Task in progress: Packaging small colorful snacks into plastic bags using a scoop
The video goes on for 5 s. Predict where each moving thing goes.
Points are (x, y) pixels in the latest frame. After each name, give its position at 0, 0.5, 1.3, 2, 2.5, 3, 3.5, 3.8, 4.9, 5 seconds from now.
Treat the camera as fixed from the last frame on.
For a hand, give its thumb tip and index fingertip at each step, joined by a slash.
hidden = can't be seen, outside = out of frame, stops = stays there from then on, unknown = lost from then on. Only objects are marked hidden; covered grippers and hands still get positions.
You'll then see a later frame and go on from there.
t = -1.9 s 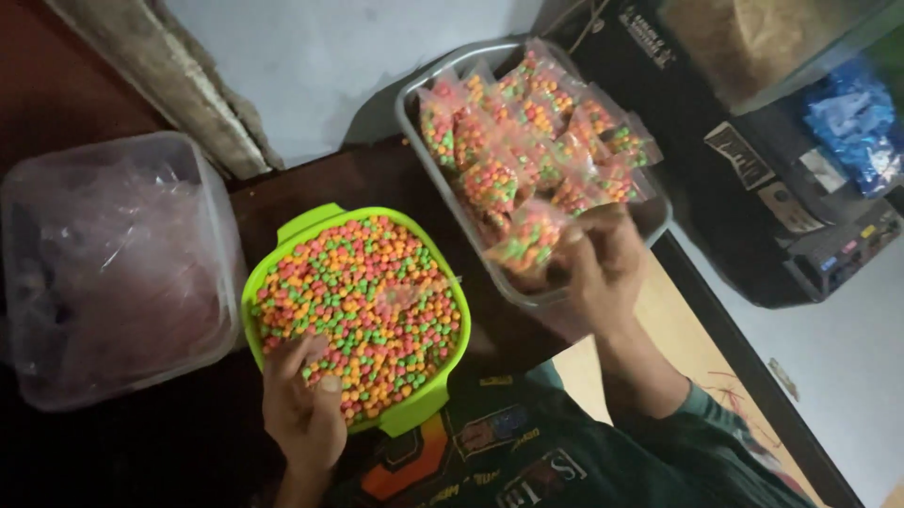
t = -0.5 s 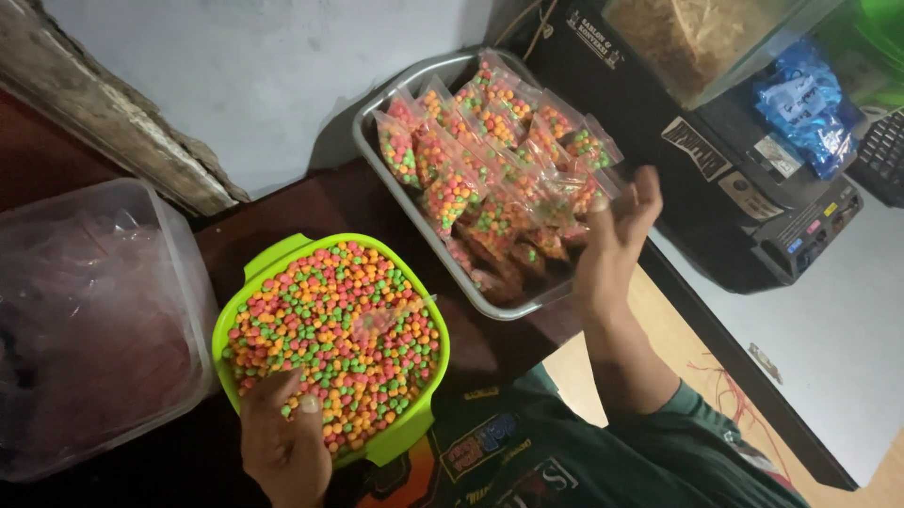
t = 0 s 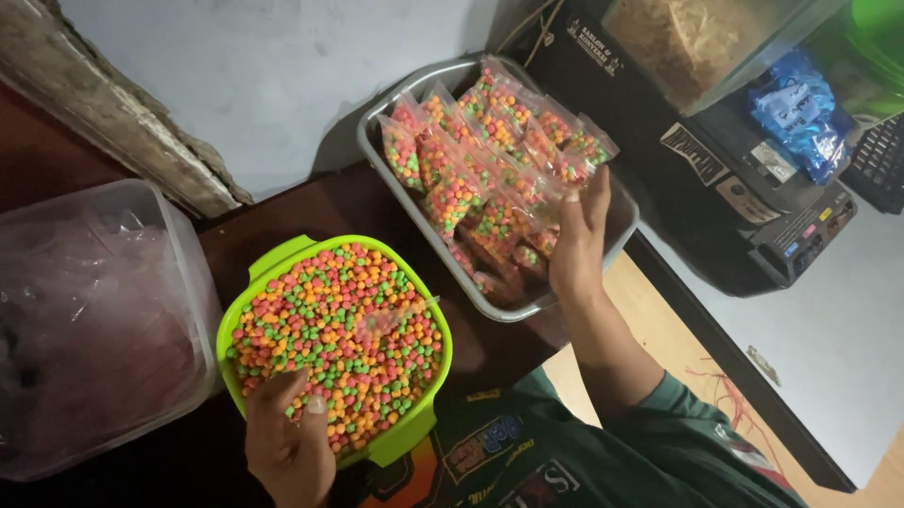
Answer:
small clear zip bag: hidden hidden (120, 323) (321, 358) (359, 391) (346, 399) (352, 391) (362, 407) (277, 415) (262, 415)
left hand: (313, 399)/(305, 376) (264, 391)/(263, 374) (168, 313)/(143, 320) (313, 383)/(312, 398) (385, 421)/(334, 377) (343, 388)/(344, 388) (334, 392)/(338, 389) (344, 401)/(353, 387) (328, 396)/(282, 380) (307, 401)/(259, 382)
right hand: (576, 193)/(606, 169) (601, 205)/(646, 169) (464, 324)/(459, 300) (385, 384)/(362, 364) (379, 349)/(378, 340) (353, 382)/(335, 387) (374, 382)/(364, 387) (369, 412)/(355, 415) (401, 305)/(395, 301) (411, 303)/(408, 301)

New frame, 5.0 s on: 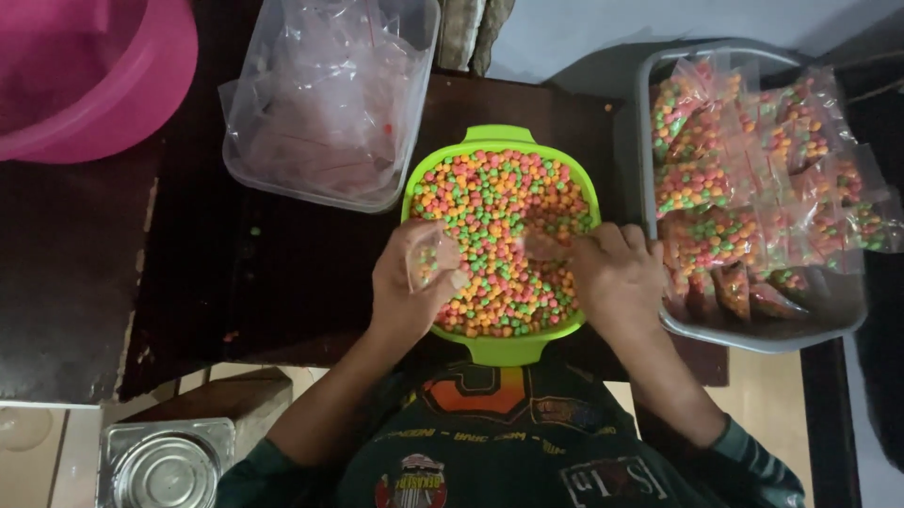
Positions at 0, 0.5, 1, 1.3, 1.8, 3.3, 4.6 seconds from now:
small clear zip bag: (431, 260) (428, 256) (425, 253) (421, 256) (426, 255) (512, 276) (477, 253)
small clear plastic scoop: (549, 247) (570, 216) (525, 184) (516, 230) (474, 223) (533, 267) (537, 263)
left hand: (470, 274)/(445, 231) (465, 268)/(440, 221) (458, 268)/(434, 221) (445, 263)/(426, 222) (445, 265)/(431, 225) (509, 269)/(511, 249) (506, 260)/(482, 225)
right hand: (580, 254)/(579, 251) (598, 235)/(585, 226) (549, 206)/(528, 185) (551, 246)/(526, 227) (491, 239)/(483, 232) (561, 277)/(539, 269) (571, 268)/(556, 261)

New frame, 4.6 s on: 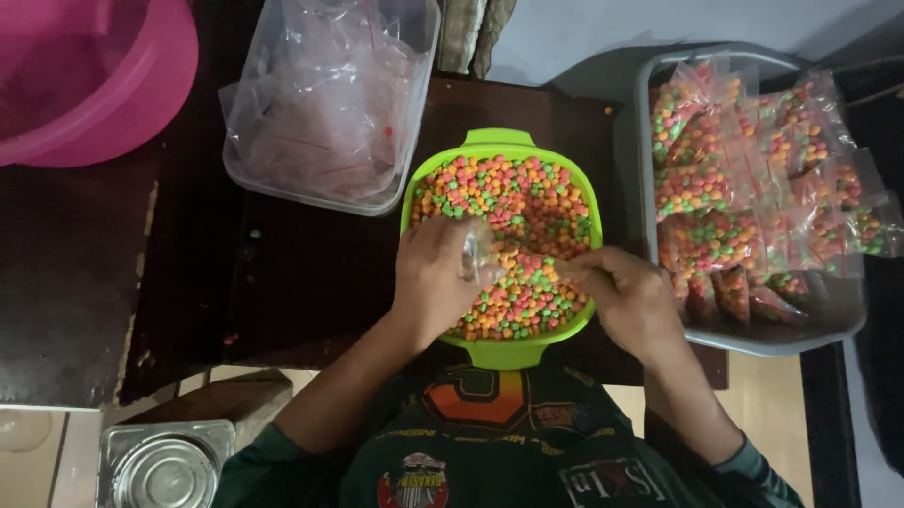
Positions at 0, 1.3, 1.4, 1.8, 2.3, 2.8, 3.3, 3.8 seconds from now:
small clear zip bag: (477, 254) (452, 239) (451, 240) (459, 240) (477, 252) (498, 265) (454, 237) (477, 241)
small clear plastic scoop: (537, 264) (570, 268) (572, 265) (528, 256) (537, 259) (520, 248) (519, 246) (548, 251)
left hand: (506, 261)/(482, 226) (486, 258)/(454, 204) (486, 257)/(453, 202) (491, 255)/(462, 206) (505, 263)/(479, 215) (522, 279)/(505, 239) (489, 251)/(457, 199) (507, 257)/(480, 207)
right hand: (571, 270)/(556, 263) (610, 272)/(598, 270) (603, 272)/(592, 274) (541, 278)/(539, 275) (573, 265)/(562, 253) (536, 255)/(523, 255) (544, 253)/(539, 247) (569, 252)/(562, 245)

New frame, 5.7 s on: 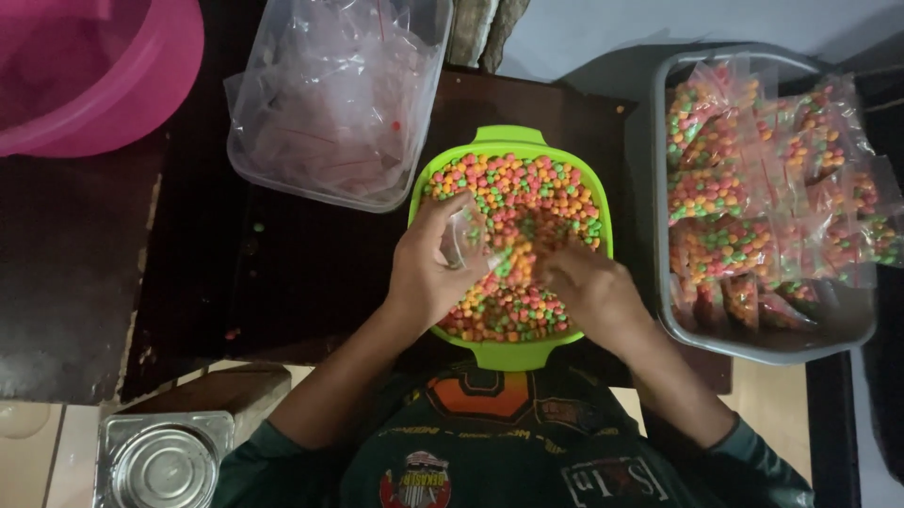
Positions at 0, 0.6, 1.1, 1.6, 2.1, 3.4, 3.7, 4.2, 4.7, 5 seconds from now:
small clear zip bag: (465, 237) (494, 248) (506, 266) (505, 263) (466, 237) (508, 263) (510, 263) (478, 246) (478, 244) (486, 245)
small clear plastic scoop: (525, 262) (565, 260) (521, 251) (525, 245) (529, 257) (524, 262) (527, 262) (553, 327) (537, 263) (544, 267)
left hand: (496, 256)/(468, 198) (508, 252)/(497, 215) (527, 275)/(515, 239) (535, 279)/(519, 224) (501, 253)/(474, 202) (527, 278)/(515, 236) (534, 281)/(515, 242) (510, 268)/(488, 209) (509, 263)/(480, 212) (514, 260)/(489, 211)
right hand: (541, 274)/(535, 268) (593, 266)/(583, 259) (547, 267)/(542, 269) (570, 253)/(555, 255) (554, 263)/(552, 258) (546, 271)/(532, 275) (540, 270)/(533, 272) (581, 319)/(574, 316) (549, 264)/(542, 255) (575, 270)/(567, 263)

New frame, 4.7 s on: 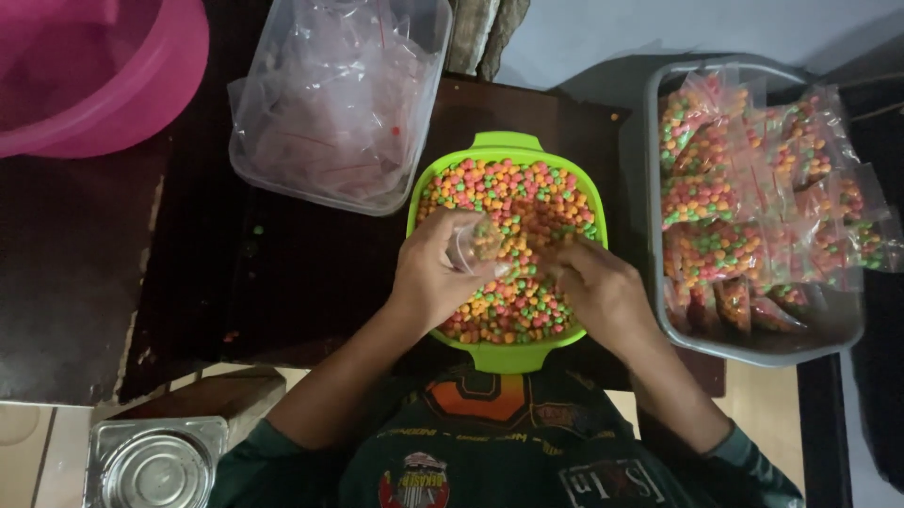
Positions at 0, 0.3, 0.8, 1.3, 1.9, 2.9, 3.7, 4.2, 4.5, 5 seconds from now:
small clear zip bag: (476, 246) (484, 247) (505, 270) (504, 278) (458, 244) (508, 272) (452, 234) (457, 241) (461, 241) (485, 249)
small clear plastic scoop: (534, 265) (541, 269) (542, 265) (518, 273) (538, 263) (537, 263) (561, 269) (521, 298) (529, 259) (558, 264)
left hand: (506, 264)/(478, 215) (511, 262)/(487, 213) (526, 279)/(511, 237) (526, 296)/(516, 246) (492, 256)/(470, 208) (532, 278)/(518, 240) (490, 249)/(468, 210) (488, 254)/(467, 205) (492, 257)/(470, 203) (509, 269)/(487, 216)
right hand: (545, 266)/(539, 257) (571, 272)/(563, 265) (585, 277)/(569, 270) (543, 278)/(530, 286) (566, 264)/(562, 273) (580, 274)/(565, 267) (603, 283)/(588, 276) (539, 295)/(528, 291) (543, 265)/(535, 256) (589, 273)/(577, 264)

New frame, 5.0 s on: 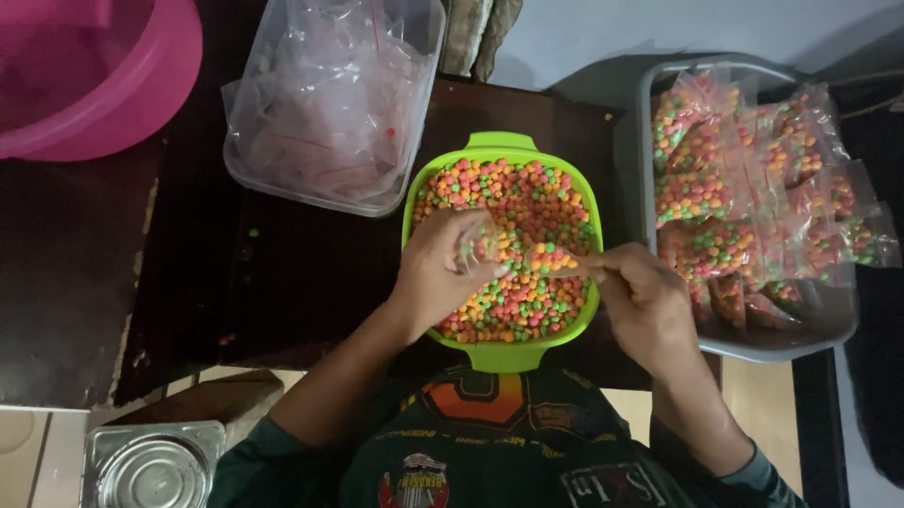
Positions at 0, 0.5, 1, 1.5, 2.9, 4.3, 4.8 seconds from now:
small clear zip bag: (483, 247) (509, 271) (499, 266) (451, 234) (489, 258) (528, 286) (539, 304)
small clear plastic scoop: (557, 261) (526, 261) (520, 262) (554, 268) (570, 246) hidden hidden
left hand: (507, 267)/(485, 213) (529, 273)/(513, 258) (525, 282)/(520, 227) (468, 240)/(470, 206) (518, 278)/(508, 229) (519, 264)/(520, 262) (526, 280)/(529, 283)
right hand: (587, 270)/(575, 261) (553, 274)/(534, 274) (570, 270)/(556, 270) (590, 271)/(577, 266) (605, 265)/(600, 260) (544, 256)/(545, 268) (558, 281)/(554, 294)

